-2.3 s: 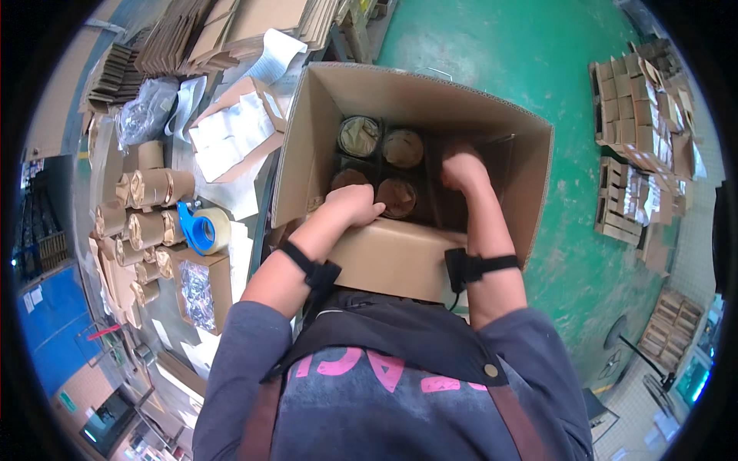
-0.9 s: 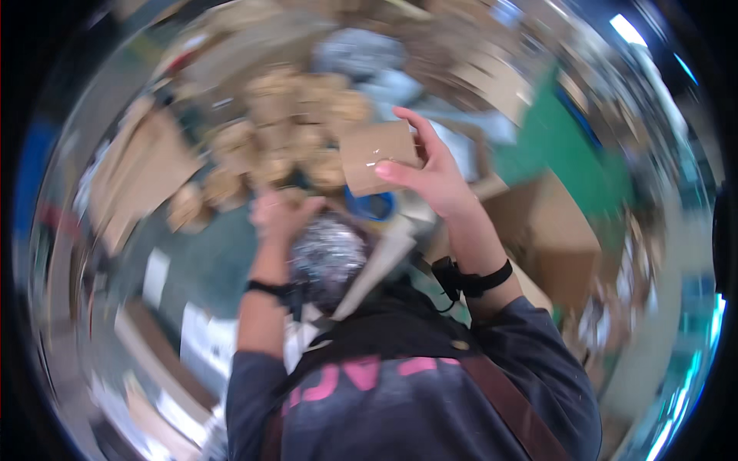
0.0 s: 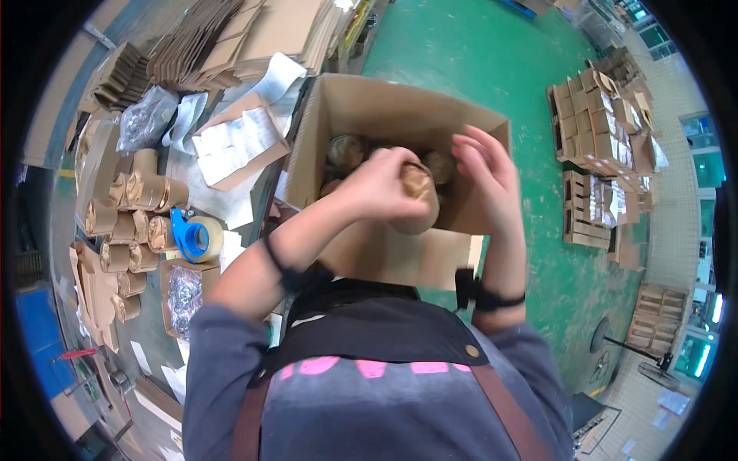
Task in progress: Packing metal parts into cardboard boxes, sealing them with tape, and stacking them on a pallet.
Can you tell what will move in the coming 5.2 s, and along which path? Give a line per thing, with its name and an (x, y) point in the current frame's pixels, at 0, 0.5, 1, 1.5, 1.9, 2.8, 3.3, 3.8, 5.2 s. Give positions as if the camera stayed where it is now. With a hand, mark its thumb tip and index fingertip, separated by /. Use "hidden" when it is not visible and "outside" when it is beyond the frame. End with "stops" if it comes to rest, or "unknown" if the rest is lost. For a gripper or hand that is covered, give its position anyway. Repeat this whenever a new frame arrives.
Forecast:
brown paper-wrapped cylinder: (414, 198) (435, 201) stops
small white packet: hidden hidden hidden hidden (258, 147) (444, 182) hidden hidden hidden
small white packet: hidden hidden hidden hidden hidden (221, 149) (221, 162) hidden (420, 146)
left hand: (417, 209)/(408, 163) (422, 233)/(421, 201) (350, 227)/(360, 211) (210, 179)/(205, 168) (236, 167)/(227, 149) (232, 174)/(221, 158) (228, 171)/(211, 157) (427, 183)/(426, 173) (437, 183)/(432, 178)
right hand: (467, 159)/(470, 139) (451, 251)/(455, 243) (431, 268)/(442, 266) (242, 149)/(246, 138) (244, 160)/(258, 140) (447, 180)/(458, 169) (446, 151)/(458, 144) (447, 159)/(451, 155) (428, 148)/(435, 140)

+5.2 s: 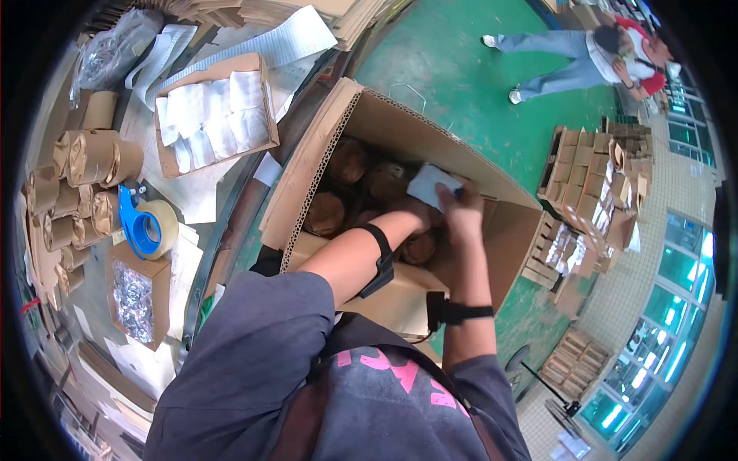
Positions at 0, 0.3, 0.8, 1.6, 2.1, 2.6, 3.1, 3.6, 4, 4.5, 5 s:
small white packet: (432, 186) (418, 181) stops
bunch of white packets: hidden hidden hidden (224, 126) (236, 124) (232, 116) (167, 98) (408, 297) (363, 220) (377, 227) (394, 234)
small white packet: hidden hidden hidden hidden hidden hidden hidden (453, 248) (418, 160) (391, 155) (380, 157)
left hand: (428, 215)/(423, 204) (434, 309)/(436, 296) (236, 106)/(226, 79) (227, 154)/(210, 121) (227, 145)/(210, 117) (223, 135)/(201, 108) (137, 136)/(178, 73) (414, 312)/(424, 266) (376, 220)/(365, 213) (372, 245)/(368, 217) (402, 242)/(400, 211)
right hand: (437, 184)/(447, 176) (429, 185)/(437, 184) (249, 85)/(258, 85) (236, 109)/(232, 101) (251, 106)/(247, 98) (263, 112)/(264, 112) (153, 113)/(171, 70) (481, 235)/(453, 228) (407, 170)/(421, 150) (389, 158)/(408, 142) (404, 226)/(402, 219)

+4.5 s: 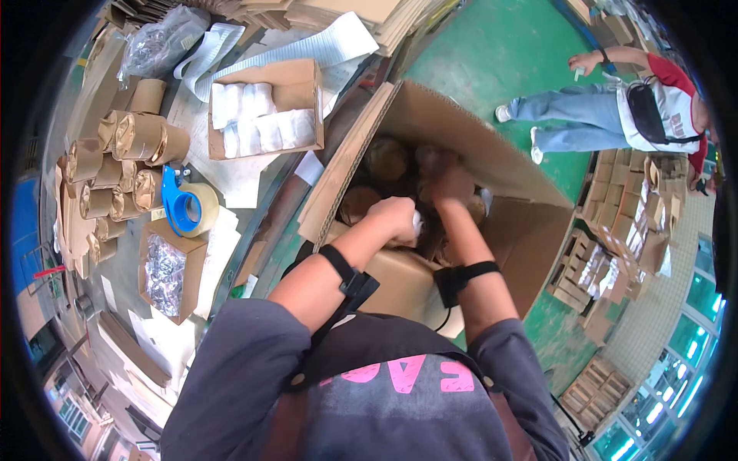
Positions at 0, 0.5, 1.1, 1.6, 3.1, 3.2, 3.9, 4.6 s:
bunch of white packets: (412, 226) (427, 231) (412, 236) (400, 240) hidden hidden hidden hidden
small white packet: hidden hidden hidden hidden hidden hidden (307, 116) (531, 249)
left hand: (405, 243)/(404, 217) (434, 239)/(435, 210) (373, 238)/(375, 225) (404, 256)/(399, 228) (293, 284)/(299, 276) (289, 260)/(294, 257) (306, 128)/(298, 103) (450, 269)/(456, 260)
right hand: (427, 161)/(446, 146) (438, 223)/(436, 217) (399, 198)/(404, 184) (393, 200)/(393, 190) (394, 213)/(398, 208) (394, 212)/(395, 209) (488, 262)/(493, 243) (530, 255)/(545, 239)

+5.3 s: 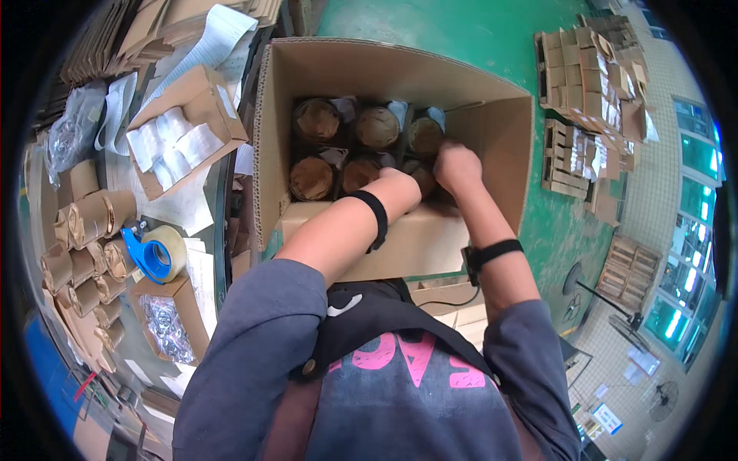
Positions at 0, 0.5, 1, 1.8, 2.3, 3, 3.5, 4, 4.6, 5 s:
long white label strip: (179, 71) (179, 71) (179, 71) (179, 71) (179, 71) (72, 112) (134, 229) (198, 293) (161, 247) (160, 249)
left hand: (401, 203)/(402, 199) (392, 214)/(392, 213) (395, 213)/(395, 211) (296, 276)/(292, 265) (268, 295)/(259, 277) (182, 341)/(161, 333) (58, 277)/(75, 225) (147, 324)/(150, 328) (130, 299)/(94, 261) (119, 314)/(180, 269)
right hand: (444, 163)/(445, 157) (445, 170)/(448, 158) (443, 164)/(445, 156) (351, 169)/(348, 139) (233, 308)/(216, 284) unknown

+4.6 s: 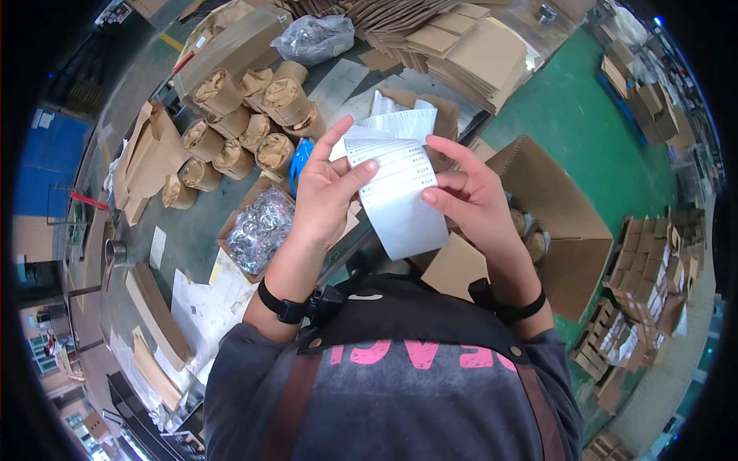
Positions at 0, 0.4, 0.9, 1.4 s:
long white label strip: (390, 173) (394, 172) (414, 181) (377, 184)
left hand: (375, 168)/(340, 122) (376, 162)/(421, 192) (414, 205)/(439, 218) (362, 212)/(377, 206)
right hand: (429, 195)/(427, 144) (447, 212)/(438, 190) (460, 245)/(459, 233) (487, 192)/(489, 186)

